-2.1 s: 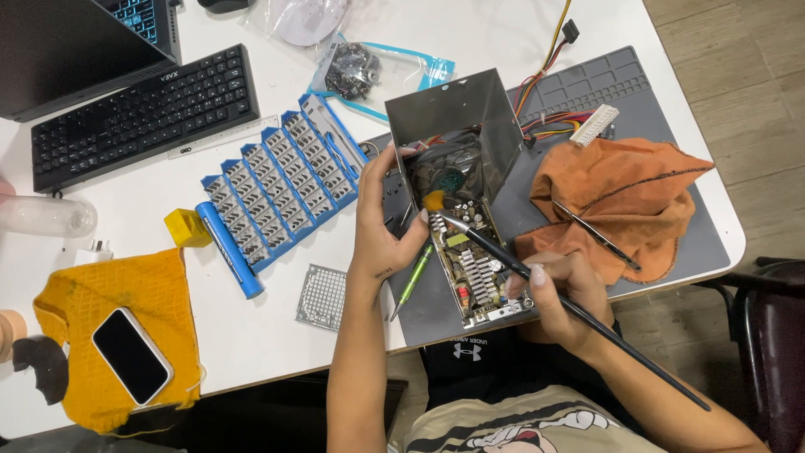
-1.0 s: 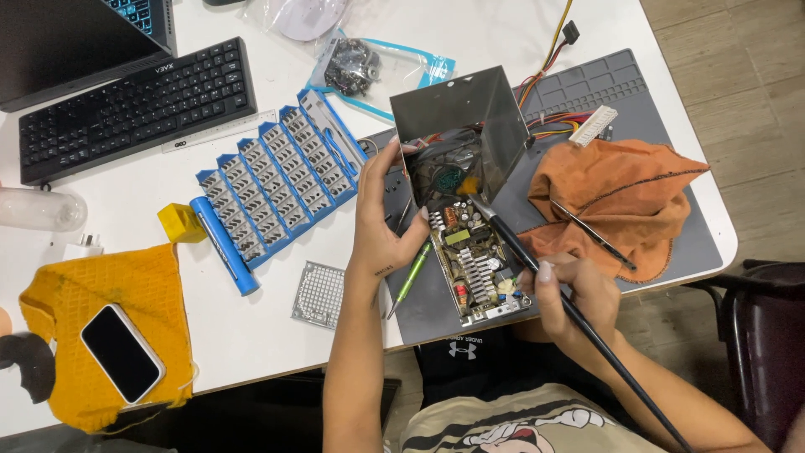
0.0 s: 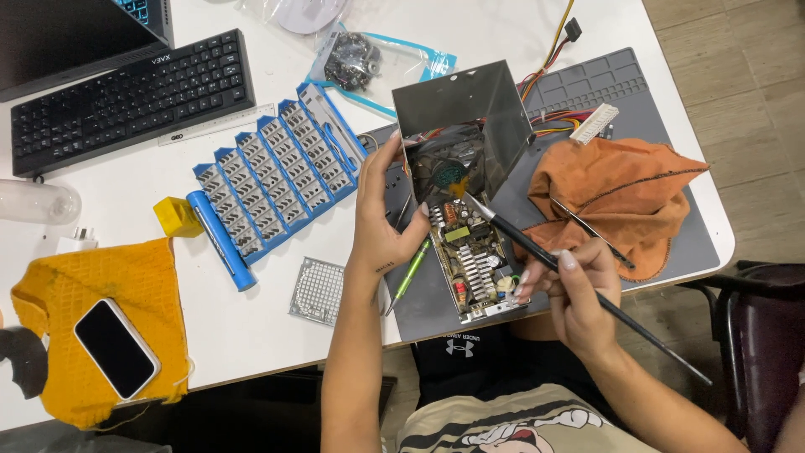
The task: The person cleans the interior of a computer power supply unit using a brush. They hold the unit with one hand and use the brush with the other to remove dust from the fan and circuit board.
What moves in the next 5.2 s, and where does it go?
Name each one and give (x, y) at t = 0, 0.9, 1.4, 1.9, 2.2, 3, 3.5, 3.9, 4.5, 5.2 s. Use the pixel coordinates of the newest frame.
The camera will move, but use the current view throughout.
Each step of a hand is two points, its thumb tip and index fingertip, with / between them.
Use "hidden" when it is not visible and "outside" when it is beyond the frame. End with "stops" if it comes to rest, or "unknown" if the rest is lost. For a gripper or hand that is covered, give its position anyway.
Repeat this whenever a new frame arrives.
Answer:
long black-handled brush with orange bristles: (580, 284) (562, 310) (553, 320) (553, 321) (558, 324) (550, 333) (542, 336) (547, 326) (545, 320) (546, 314)
right hand: (571, 260)/(568, 267) (523, 284)/(526, 290) (502, 283)/(510, 279) (500, 278)/(510, 277) (497, 274)/(505, 276) (489, 274)/(495, 276) (488, 276)/(494, 279) (496, 279)/(505, 288) (492, 275)/(497, 282) (493, 269)/(502, 272)

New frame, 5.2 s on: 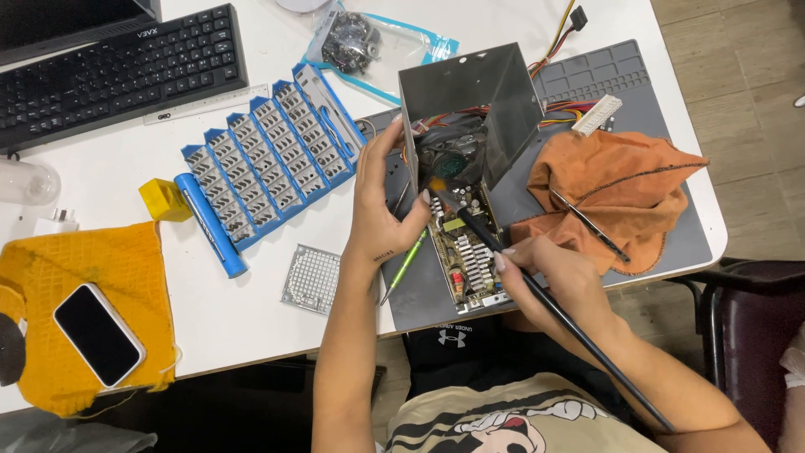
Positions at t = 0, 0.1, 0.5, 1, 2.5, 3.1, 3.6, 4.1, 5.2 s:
long black-handled brush with orange bristles: (551, 306) (580, 308) (555, 306) (554, 303) (573, 311) (558, 314) (551, 321) (568, 315) (555, 314)
right hand: (498, 259)/(507, 263) (502, 260)/(508, 265) (505, 262)/(513, 270) (502, 259)/(512, 264) (503, 258)/(513, 268) (504, 262)/(511, 272) (497, 262)/(504, 273) (503, 264)/(513, 278) (515, 260)/(525, 279)

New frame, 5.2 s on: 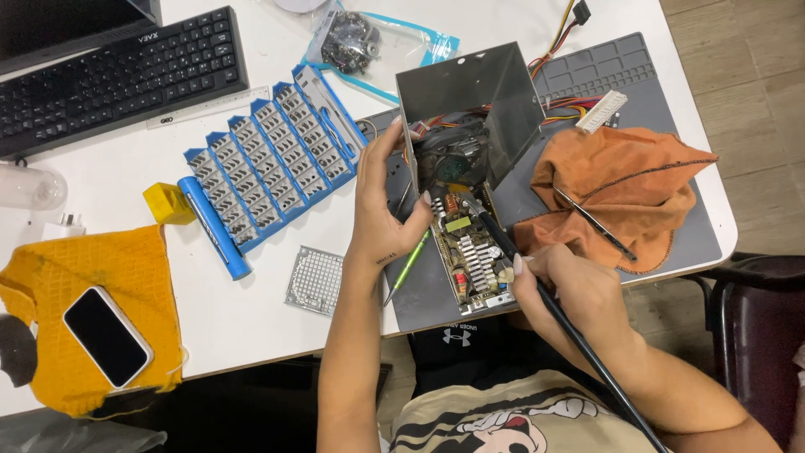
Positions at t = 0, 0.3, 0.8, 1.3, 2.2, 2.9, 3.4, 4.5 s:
long black-handled brush with orange bristles: (558, 315) (568, 324) (553, 314) (549, 317) (555, 314) (569, 315) (588, 303) (564, 319)
right hand: (517, 260)/(528, 279) (500, 265)/(509, 278) (503, 261)/(510, 270) (497, 262)/(504, 271) (500, 261)/(511, 269) (506, 259)/(516, 272) (516, 255)/(524, 270) (514, 260)/(527, 278)

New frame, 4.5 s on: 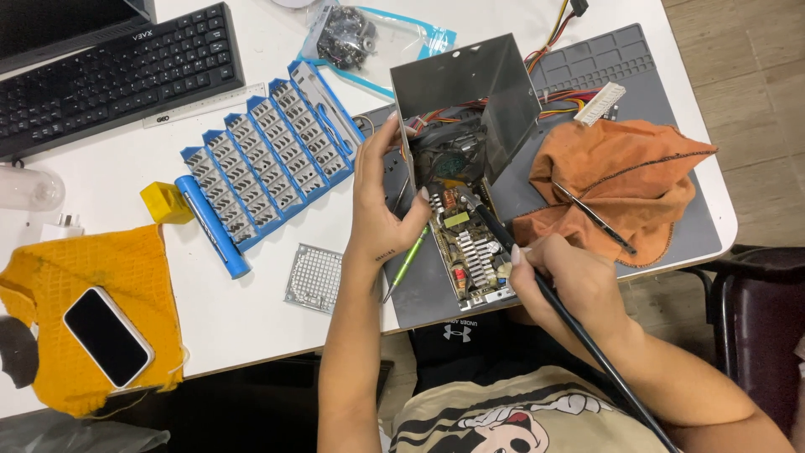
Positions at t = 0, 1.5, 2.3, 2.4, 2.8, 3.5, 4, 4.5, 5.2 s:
long black-handled brush with orange bristles: (562, 312) (564, 309) (590, 305) (560, 302) (588, 296) (587, 299) (582, 297) (563, 303) (568, 300)

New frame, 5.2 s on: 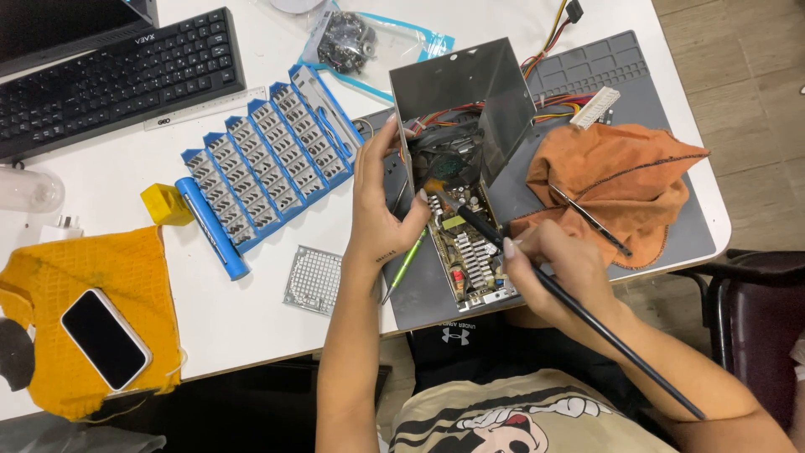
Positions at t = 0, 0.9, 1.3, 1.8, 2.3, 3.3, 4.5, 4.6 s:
long black-handled brush with orange bristles: (565, 298) (580, 292) (564, 302) (564, 296) (563, 304) (568, 312) (560, 295) (586, 308)

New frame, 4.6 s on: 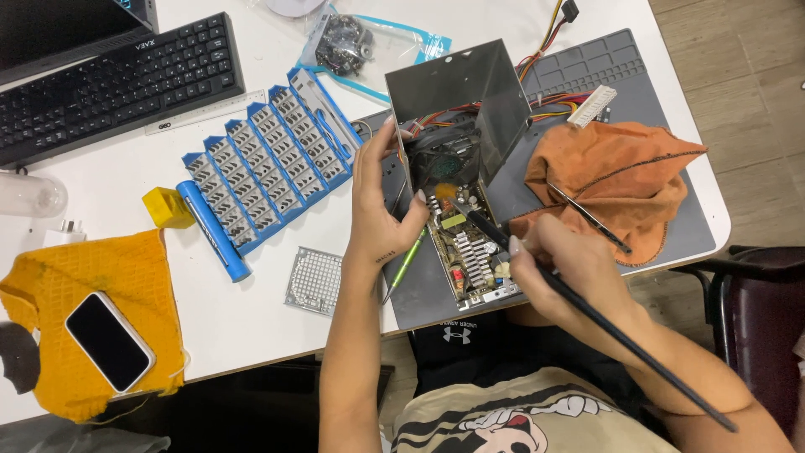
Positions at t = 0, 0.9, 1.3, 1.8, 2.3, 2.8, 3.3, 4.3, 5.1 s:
long black-handled brush with orange bristles: (585, 307) (577, 287) (578, 295) (550, 298) (564, 308) (571, 306) (575, 300) (565, 302) (549, 301)

